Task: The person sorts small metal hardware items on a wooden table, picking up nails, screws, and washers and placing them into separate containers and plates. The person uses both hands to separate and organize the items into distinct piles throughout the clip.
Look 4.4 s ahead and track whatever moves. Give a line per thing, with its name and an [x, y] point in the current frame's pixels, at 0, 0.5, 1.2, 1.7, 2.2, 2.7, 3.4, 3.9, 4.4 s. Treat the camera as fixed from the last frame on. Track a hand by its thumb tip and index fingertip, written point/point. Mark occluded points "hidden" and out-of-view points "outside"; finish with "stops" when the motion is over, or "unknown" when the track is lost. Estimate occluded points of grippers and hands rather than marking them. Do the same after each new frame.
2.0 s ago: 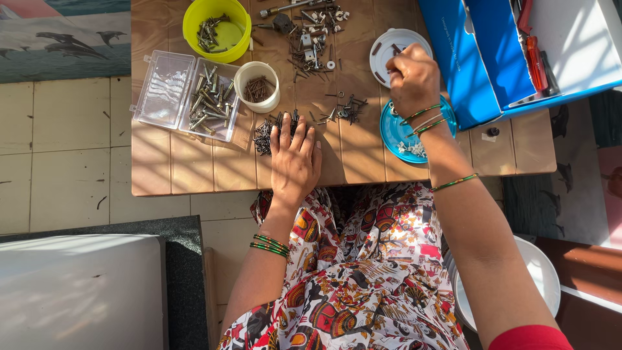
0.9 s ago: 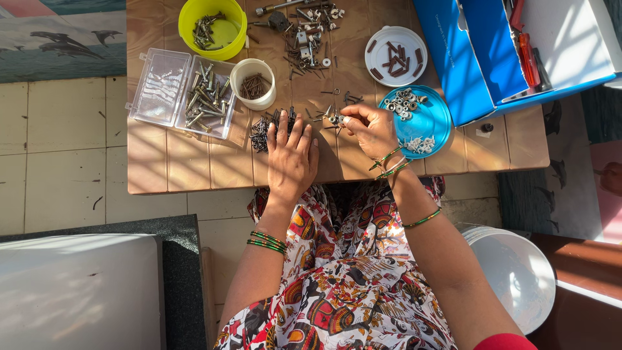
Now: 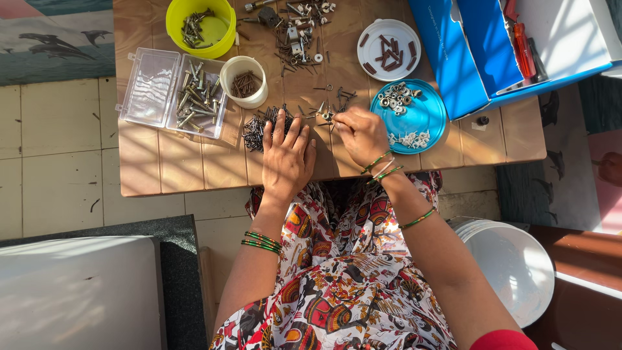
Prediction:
small metal nut: [328, 116] [322, 113] [392, 98] hidden hidden hidden hidden hidden hidden
left hand: [312, 141]/[305, 127] [311, 142]/[305, 126] [312, 143]/[304, 126] [311, 143]/[302, 126] [311, 143]/[304, 127] [309, 142]/[299, 125] [330, 155]/[315, 123] [323, 149]/[303, 119] [328, 156]/[323, 130]
right hand: [337, 125]/[335, 119] [323, 113]/[322, 114] [395, 93]/[395, 95] [337, 134]/[332, 122] [333, 141]/[326, 122] [323, 145]/[320, 117] [341, 132]/[348, 107] [331, 141]/[325, 118] [345, 134]/[351, 110]

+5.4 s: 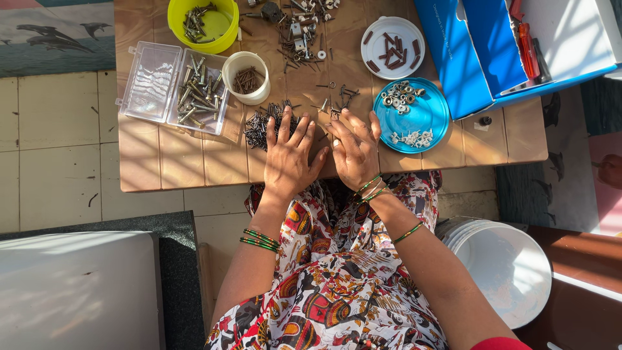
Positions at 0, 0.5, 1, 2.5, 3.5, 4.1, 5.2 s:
left hand: [324, 150]/[311, 124] [319, 145]/[309, 123] [322, 146]/[308, 121] [328, 147]/[305, 112] [327, 156]/[312, 114] [326, 153]/[306, 123] [305, 141]/[301, 125]
right hand: [340, 141]/[335, 122] [341, 141]/[337, 122] [341, 142]/[336, 120] [337, 140]/[338, 114] [330, 131]/[324, 116] [326, 131]/[324, 127] [332, 114]/[331, 111]

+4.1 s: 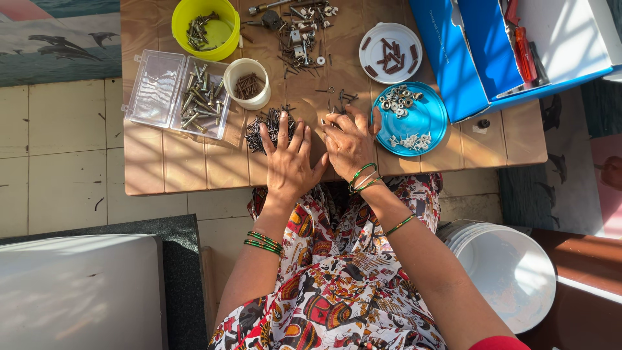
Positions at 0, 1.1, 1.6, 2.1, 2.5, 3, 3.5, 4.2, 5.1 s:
silver screw: hidden [326, 114] [280, 65] hidden hidden hidden hidden hidden hidden
silver screw: hidden hidden hidden [329, 115] [329, 115] [331, 115] [315, 127] [278, 59] hidden
left hand: [326, 155]/[306, 126] [305, 144]/[301, 129] [305, 142]/[299, 125] [313, 146]/[313, 129] [311, 143]/[304, 126] stops
right hand: [326, 135]/[324, 130] [331, 118]/[331, 115] [291, 71]/[287, 59] [332, 99]/[326, 89] [343, 134]/[341, 123] [333, 112]/[333, 109] [321, 125]/[316, 123] [294, 64]/[281, 51] [327, 150]/[319, 134]

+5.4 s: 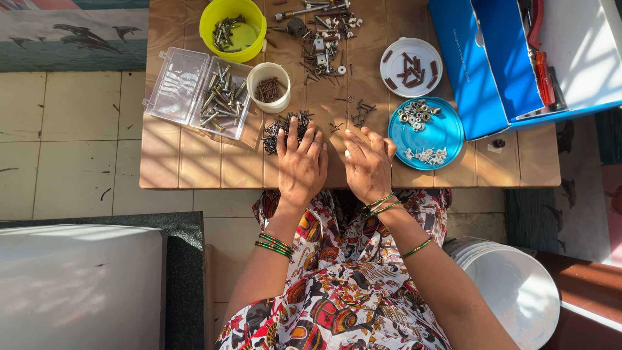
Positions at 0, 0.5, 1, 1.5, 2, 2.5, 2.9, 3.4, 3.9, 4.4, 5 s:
left hand: [323, 148]/[318, 132] [323, 148]/[317, 133] [323, 148]/[319, 132] [322, 148]/[317, 131] [324, 148]/[318, 131] [324, 148]/[320, 131] [323, 148]/[318, 129] [323, 147]/[317, 130] [322, 147]/[316, 130] [320, 147]/[315, 129] [342, 162]/[341, 142]
right hand: [347, 153]/[344, 141] [343, 152]/[342, 135] [349, 137]/[351, 118] [356, 131]/[354, 113] [341, 146]/[336, 128] [348, 130]/[346, 124] [345, 128]/[348, 128] [344, 123]/[335, 101] [357, 165]/[352, 151] [341, 164]/[339, 146] [359, 150]/[361, 135]

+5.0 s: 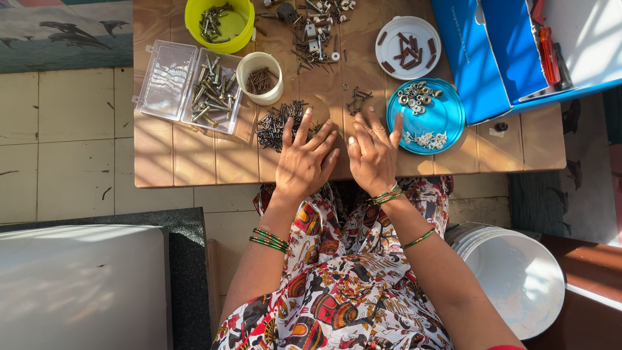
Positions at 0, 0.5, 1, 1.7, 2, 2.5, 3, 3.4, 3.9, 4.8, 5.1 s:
left hand: [336, 153]/[334, 132] [321, 139]/[312, 121] [319, 138]/[312, 118] [319, 140]/[312, 119] [323, 140]/[317, 120] [336, 153]/[339, 132] [331, 145]/[309, 117] [323, 138]/[308, 118] [318, 138]/[309, 119] [325, 140]/[313, 120] [325, 139]/[310, 119]
right hand: [353, 139]/[354, 123] [360, 150]/[351, 140] [338, 143]/[338, 121] [333, 152]/[325, 130] [339, 134]/[349, 107] [343, 130]/[344, 111] [334, 143]/[329, 130] [356, 138]/[358, 122] [327, 145]/[323, 126] [342, 141]/[347, 119] [341, 145]/[343, 128]

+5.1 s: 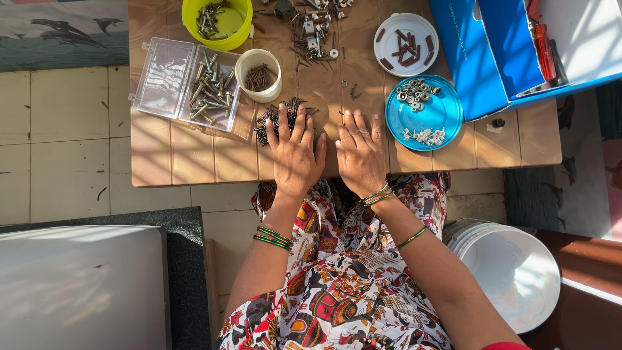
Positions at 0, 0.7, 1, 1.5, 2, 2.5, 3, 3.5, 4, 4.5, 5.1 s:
bunch of mixed screws and white fittings: [313, 44] [313, 44] [313, 44] [313, 44] [313, 44] [313, 44] [313, 44] [313, 44] [313, 44] [303, 36] [330, 70]
left hand: [323, 137]/[308, 117] [318, 136]/[308, 115] [328, 143]/[327, 120] [330, 140]/[313, 115] [329, 141]/[311, 116] [326, 139]/[311, 115] [323, 138]/[312, 113] [324, 139]/[315, 118] [324, 139]/[317, 118] [337, 143]/[332, 114] [330, 139]/[309, 111]
right hand: [339, 143]/[341, 126] [336, 140]/[333, 121] [340, 128]/[342, 105] [345, 120]/[350, 96] [331, 124]/[337, 103] [336, 127]/[337, 106] [328, 116]/[333, 95] [343, 120]/[335, 117] [393, 97]/[388, 88] [303, 68]/[295, 47] [335, 92]/[321, 84]

